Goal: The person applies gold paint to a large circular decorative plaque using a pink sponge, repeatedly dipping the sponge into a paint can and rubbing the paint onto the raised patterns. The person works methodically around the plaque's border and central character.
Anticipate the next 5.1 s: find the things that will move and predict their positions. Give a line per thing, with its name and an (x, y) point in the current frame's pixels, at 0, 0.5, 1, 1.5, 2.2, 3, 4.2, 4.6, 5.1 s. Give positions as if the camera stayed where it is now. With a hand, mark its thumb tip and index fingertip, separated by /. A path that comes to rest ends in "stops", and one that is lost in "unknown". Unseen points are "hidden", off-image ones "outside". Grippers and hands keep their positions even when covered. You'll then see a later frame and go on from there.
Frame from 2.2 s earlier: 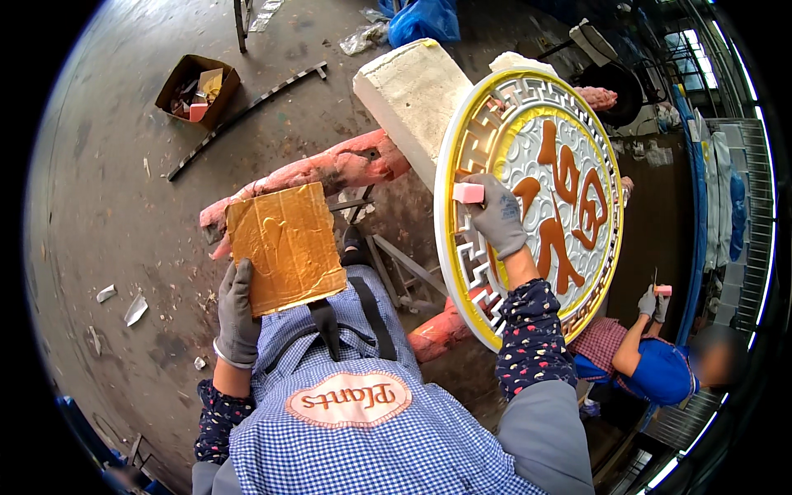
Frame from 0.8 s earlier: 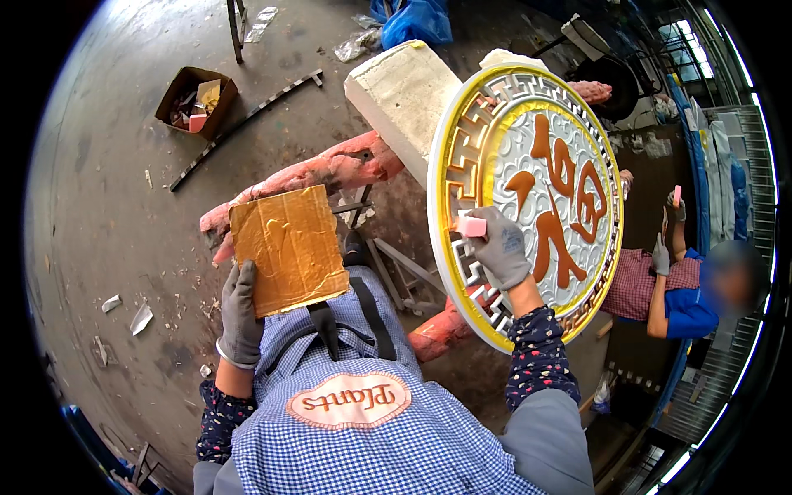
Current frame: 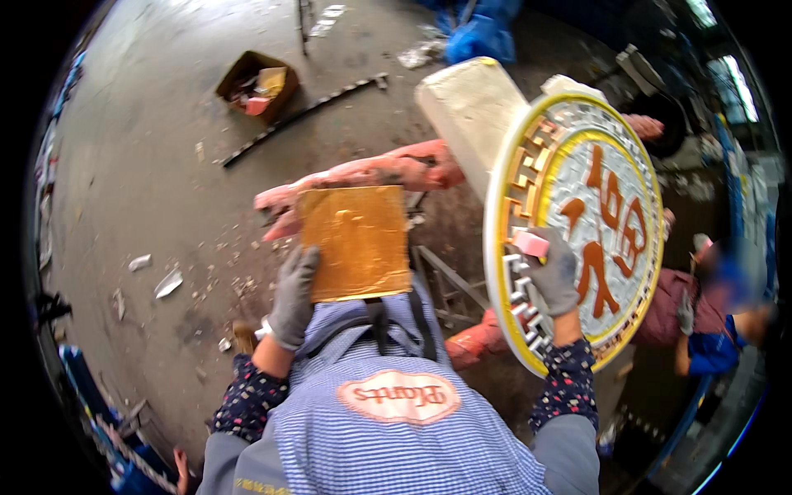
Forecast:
pink sponge: (531, 244) (404, 232) (404, 278) (530, 230) (525, 225) (532, 211) (536, 268) (533, 253) (534, 263)
gold-painted cardboard square: (355, 243) (381, 248) (386, 252) (343, 233) (341, 236) stops
left hand: (311, 248)/(322, 241) (342, 253)/(354, 244) (343, 252)/(356, 247) (298, 243)/(311, 232) stops
right hand: (527, 250)/(528, 235) (399, 248)/(404, 223) (410, 285)/(410, 262) (522, 240)/(532, 228) (524, 230)/(530, 216) (527, 223)/(538, 217) (542, 267)/(536, 257) (536, 255)/(532, 243) (536, 265)/(534, 255)

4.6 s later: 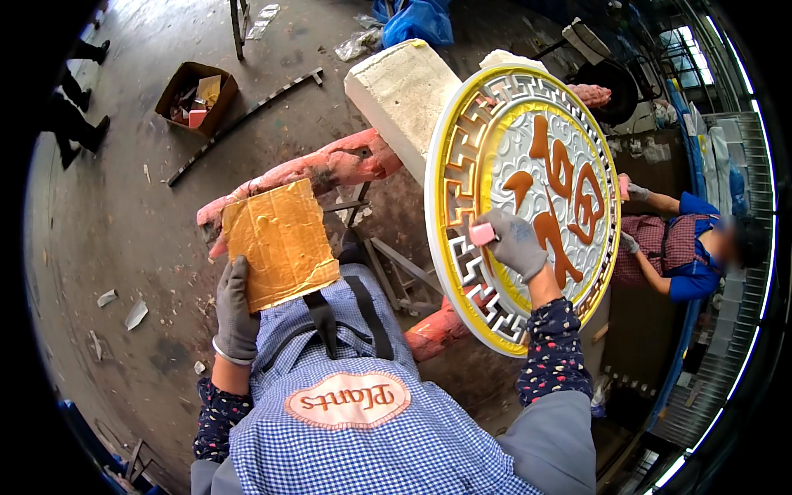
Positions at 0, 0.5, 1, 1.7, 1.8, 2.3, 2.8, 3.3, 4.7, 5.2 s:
pink sponge: (481, 234) (484, 244) (469, 220) (463, 220) (463, 224) (466, 258) (467, 266) (390, 246) (463, 260) (472, 272)
gold-painted cardboard square: (280, 245) (279, 245) (282, 246) (280, 245) (281, 246) (284, 246) (284, 245) (331, 252) (298, 253) (301, 249)
left hand: (238, 258)/(250, 245) (238, 259)/(250, 246) (239, 259)/(252, 248) (239, 260)/(251, 246) (239, 261)/(251, 248) (240, 260)/(253, 247) (244, 258)/(258, 249) (291, 261)/(304, 251) (255, 264)/(269, 254) (256, 257)/(271, 250)
right hand: (485, 235)/(480, 224) (486, 246)/(483, 235) (468, 233)/(480, 227) (462, 233)/(474, 226) (463, 238)/(474, 229) (469, 257)/(462, 246) (478, 273)/(469, 257) (380, 262)/(384, 240) (471, 261)/(461, 249) (477, 278)/(471, 263)

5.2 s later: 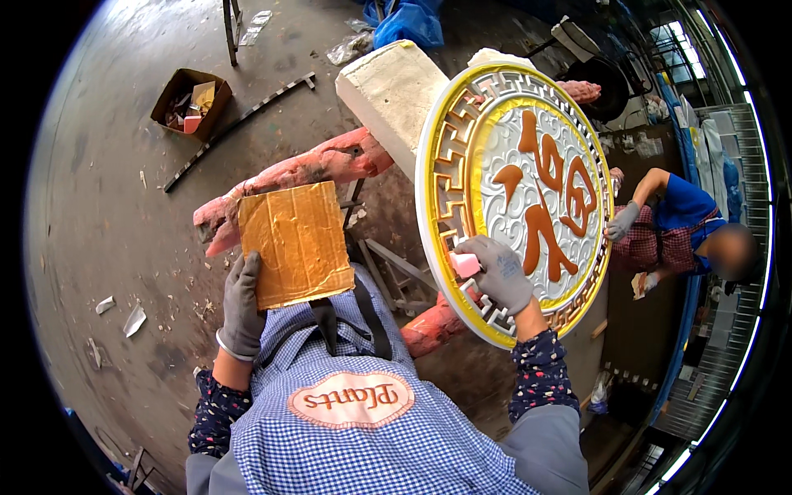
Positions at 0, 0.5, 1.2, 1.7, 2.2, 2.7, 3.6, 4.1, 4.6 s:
pink sponge: (464, 264) (459, 224) (448, 223) (454, 258) (471, 241) (463, 239) (467, 253) (472, 246) (474, 229)
right hand: (470, 270)/(463, 254) (454, 236)/(465, 224) (450, 231)/(460, 222) (464, 255)/(454, 244) (476, 247)/(469, 231) (470, 242)/(463, 228) (470, 255)/(468, 243) (471, 251)/(475, 237) (469, 238)/(478, 225)

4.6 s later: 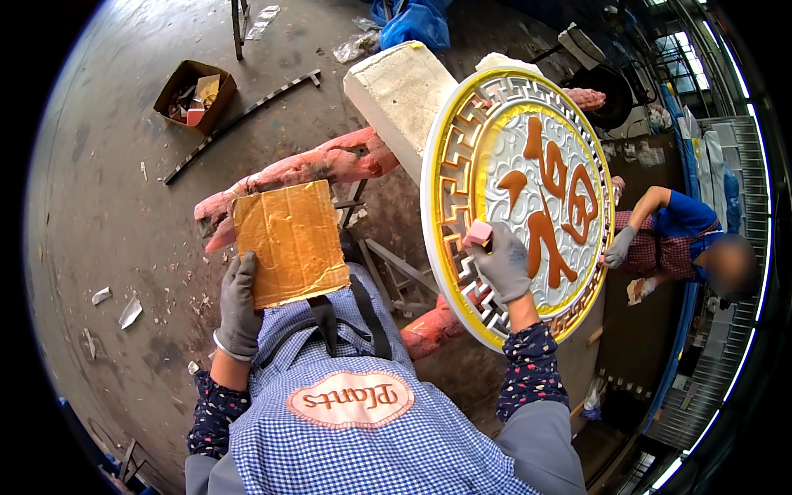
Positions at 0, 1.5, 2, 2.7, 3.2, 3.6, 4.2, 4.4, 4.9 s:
pink sponge: (478, 234) (478, 216) (465, 224) (474, 221) (474, 223) (459, 232) (466, 238) (451, 239) (489, 220)
right hand: (472, 242)/(481, 230) (478, 219)/(476, 207) (470, 224)/(466, 208) (480, 224)/(474, 208) (468, 227)/(473, 216) (460, 237)/(462, 218) (465, 239)/(466, 221) (454, 241)/(456, 223) (487, 223)/(491, 207)

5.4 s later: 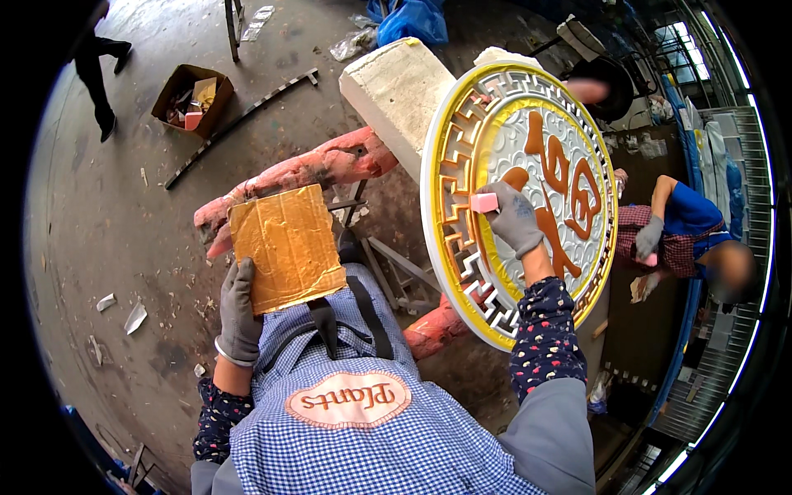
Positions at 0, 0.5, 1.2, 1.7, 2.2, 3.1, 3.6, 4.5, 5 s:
pink sponge: (484, 203) (492, 237) (491, 256) (497, 240) (465, 227) (253, 300) (260, 428) outside outside
gold-painted cardboard square: (287, 249) (292, 247) (293, 247) (287, 246) (314, 232) (248, 275) (278, 390) (327, 484) (416, 471)
left hand: (244, 259)/(257, 250) (247, 257)/(262, 254) (248, 256)/(263, 253) (244, 258)/(260, 246) (269, 239)/(280, 238) (211, 262)/(229, 256) (253, 369)/(260, 367) (314, 479)/(321, 468) (409, 465)/(412, 453)
right hand: (485, 204)/(483, 193) (494, 237)/(489, 227) (489, 258)/(489, 248) (487, 250)/(496, 231) (447, 241)/(452, 219) (254, 313)/(264, 296) (264, 428)/(275, 427) outside outside

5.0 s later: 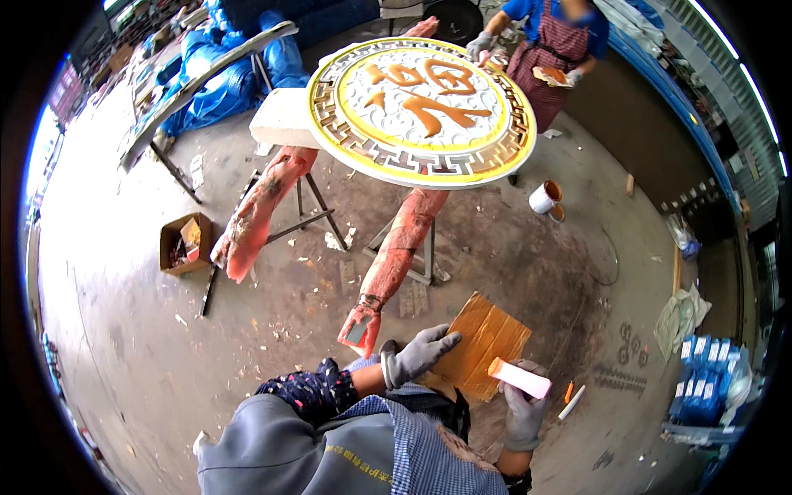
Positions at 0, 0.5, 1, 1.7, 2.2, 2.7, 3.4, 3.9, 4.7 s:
pink sponge: (520, 379) (521, 226) (456, 153) (364, 134) (356, 134) (351, 141) (365, 152) (351, 102) (337, 109)
gold-painted cardboard square: (480, 345) (451, 249) (396, 249) (348, 257) (343, 258) (343, 254) (348, 254) (353, 257) (358, 256)
left hand: (458, 335)/(464, 331) (426, 256)/(427, 254) (379, 272)/(382, 266) (340, 285)/(344, 279) (343, 282)/(344, 280) (337, 280)/(340, 274) (342, 282)/(347, 277) (348, 285)/(351, 279) (357, 279)/(355, 276)
right hand: (502, 381)/(517, 367) (514, 237)/(513, 225) (454, 165)/(449, 155) (363, 143)/(363, 134) (357, 143)/(353, 133) (355, 146)/(348, 139) (371, 155)/(361, 149) (353, 109)/(345, 100) (338, 109)/(329, 107)

